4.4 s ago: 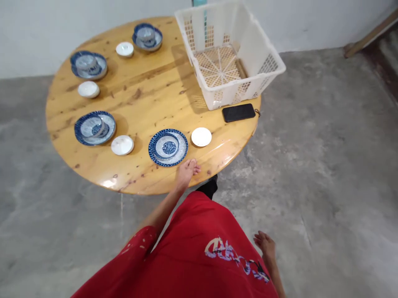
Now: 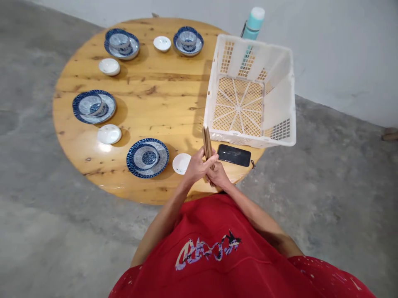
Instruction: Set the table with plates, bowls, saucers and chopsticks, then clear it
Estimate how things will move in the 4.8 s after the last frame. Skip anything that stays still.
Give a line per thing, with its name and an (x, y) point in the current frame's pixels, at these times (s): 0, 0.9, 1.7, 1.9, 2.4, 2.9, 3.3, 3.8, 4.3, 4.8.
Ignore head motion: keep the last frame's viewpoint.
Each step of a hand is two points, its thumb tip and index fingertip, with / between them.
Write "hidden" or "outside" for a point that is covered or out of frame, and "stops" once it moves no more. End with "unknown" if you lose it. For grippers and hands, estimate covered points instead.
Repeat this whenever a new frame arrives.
pair of wooden chopsticks: hidden hidden (210, 158) (223, 153) (225, 166) (212, 168) (199, 174) (192, 171) (183, 166) (181, 164)
bunch of wooden chopsticks: (208, 152) (176, 170) (162, 181) (162, 188) (161, 201) (173, 206) (182, 210) (185, 207) (173, 200) (165, 191)
left hand: (218, 157)/(216, 156) (177, 161)/(184, 162) (166, 174)/(171, 174) (166, 182)/(169, 183) (165, 195)/(169, 195) unknown
right hand: (198, 167)/(206, 171) (181, 176)/(181, 176) (208, 171)/(206, 168) (220, 168)/(217, 164) (219, 173)/(216, 172) (207, 179)/(205, 179) (194, 184)/(196, 183) (189, 175)/(193, 182) (181, 169)/(182, 177) (180, 163)/(180, 170)

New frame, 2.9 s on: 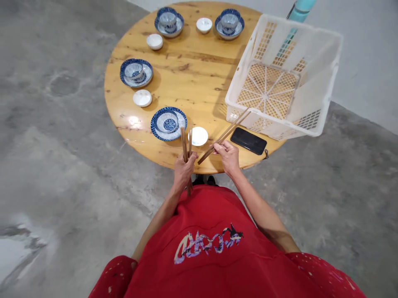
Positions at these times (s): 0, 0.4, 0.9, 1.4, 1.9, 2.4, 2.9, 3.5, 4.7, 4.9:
pair of wooden chopsticks: (224, 137) (211, 137) (204, 140) (196, 135) (194, 134) (195, 136) (195, 134) stops
bunch of wooden chopsticks: (181, 161) (188, 167) (190, 169) (182, 160) (176, 152) (176, 156) (180, 154) stops
right hand: (216, 145)/(214, 147) (204, 144)/(205, 147) (200, 143)/(202, 150) (194, 137)/(193, 144) (194, 134)/(193, 140) (197, 135)/(195, 140) (196, 135)/(195, 142) (196, 134)/(195, 141) (199, 130)/(197, 137) (199, 129)/(197, 137)

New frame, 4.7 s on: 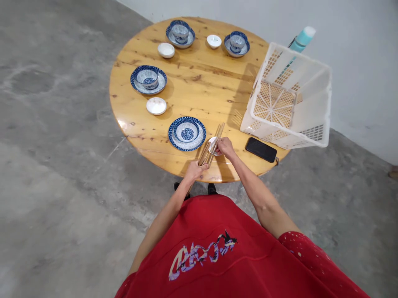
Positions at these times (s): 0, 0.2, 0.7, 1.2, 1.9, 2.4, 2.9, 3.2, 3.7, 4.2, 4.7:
pair of wooden chopsticks: hidden hidden hidden hidden hidden hidden hidden hidden hidden (111, 107) (132, 108)
bunch of wooden chopsticks: (200, 163) (200, 163) (201, 163) (200, 162) (168, 172) (145, 166) (97, 174) (84, 173) (63, 149) (24, 101) (67, 81)
left hand: (208, 166)/(206, 167) (208, 166)/(206, 166) (209, 166)/(207, 166) (207, 164)/(206, 166) (178, 166)/(178, 167) (141, 152)/(151, 153) (90, 162)/(104, 162) (73, 160)/(91, 159) (57, 138)/(79, 139) (28, 91)/(46, 98) (74, 77)/(85, 86)
right hand: (217, 139)/(214, 146) (217, 138)/(214, 146) (216, 141)/(215, 147) (216, 140)/(214, 147) (217, 140)/(217, 148) (161, 163)/(168, 169) (116, 182)/(125, 187) (98, 181)/(113, 184) (88, 163)/(99, 166) (96, 121)/(102, 126) (121, 111)/(123, 114)

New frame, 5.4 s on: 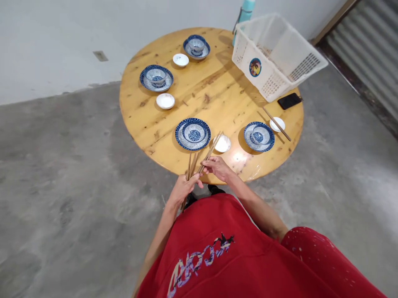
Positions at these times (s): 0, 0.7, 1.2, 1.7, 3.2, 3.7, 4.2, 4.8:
pair of wooden chopsticks: (210, 154) (218, 151) (222, 146) stops
bunch of wooden chopsticks: (189, 178) (203, 177) (207, 172) (180, 180) (176, 181) (176, 181) (166, 182) (149, 182)
left hand: (201, 174)/(202, 182) (213, 173)/(211, 183) (213, 168)/(213, 176) (187, 176)/(191, 182) (183, 177)/(188, 182) (183, 177)/(187, 182) unknown
right hand: (202, 163)/(204, 165) (213, 153)/(216, 160) (219, 149)/(221, 155) (222, 148)/(222, 147) (222, 147)/(220, 151) (222, 148)/(220, 151) (222, 145)/(222, 149) (158, 183)/(162, 187)

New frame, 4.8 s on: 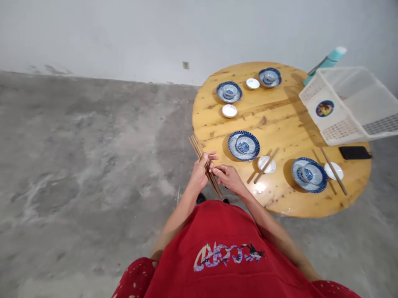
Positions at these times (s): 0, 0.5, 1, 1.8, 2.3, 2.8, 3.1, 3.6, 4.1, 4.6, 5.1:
pair of wooden chopsticks: hidden hidden (200, 129) (208, 104) (207, 95) (221, 109) (229, 117) (228, 119) (230, 112) (224, 113) (224, 113)
bunch of wooden chopsticks: (206, 166) (186, 164) (176, 141) (185, 107) (180, 92) (189, 82) (195, 77) (204, 77) (213, 67) (227, 48) (226, 52)
left hand: (209, 152)/(216, 153) (185, 149)/(195, 150) (183, 129)/(189, 135) (192, 108)/(189, 116) (183, 92)/(179, 98) (192, 82)/(188, 89) (197, 78)/(192, 83) (205, 79)/(201, 83) (215, 68)/(211, 73) (235, 45)/(234, 54) (237, 51)/(235, 59)
right hand: (213, 170)/(212, 175) (186, 171)/(190, 175) (196, 127)/(197, 133) (202, 95)/(199, 103) (196, 85)/(193, 92) (216, 101)/(211, 103) (224, 107)/(223, 113) (224, 109)/(223, 115) (225, 100)/(225, 106) (218, 50)/(215, 55) (220, 48)/(215, 54)

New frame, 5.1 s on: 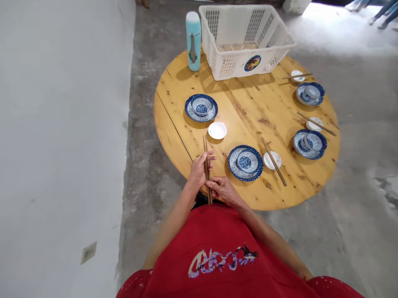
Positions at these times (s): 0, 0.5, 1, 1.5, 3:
bunch of wooden chopsticks: (208, 170) (216, 161) (204, 145) (205, 141) (210, 132)
left hand: (208, 151)/(214, 153) (218, 142)/(220, 146) (209, 133)/(210, 138) (212, 128)/(212, 134) (197, 144)/(196, 150)
right hand: (207, 183)/(211, 191) (213, 174)/(217, 183) (199, 158)/(199, 161) (200, 153)/(198, 155) (203, 135)/(203, 139)

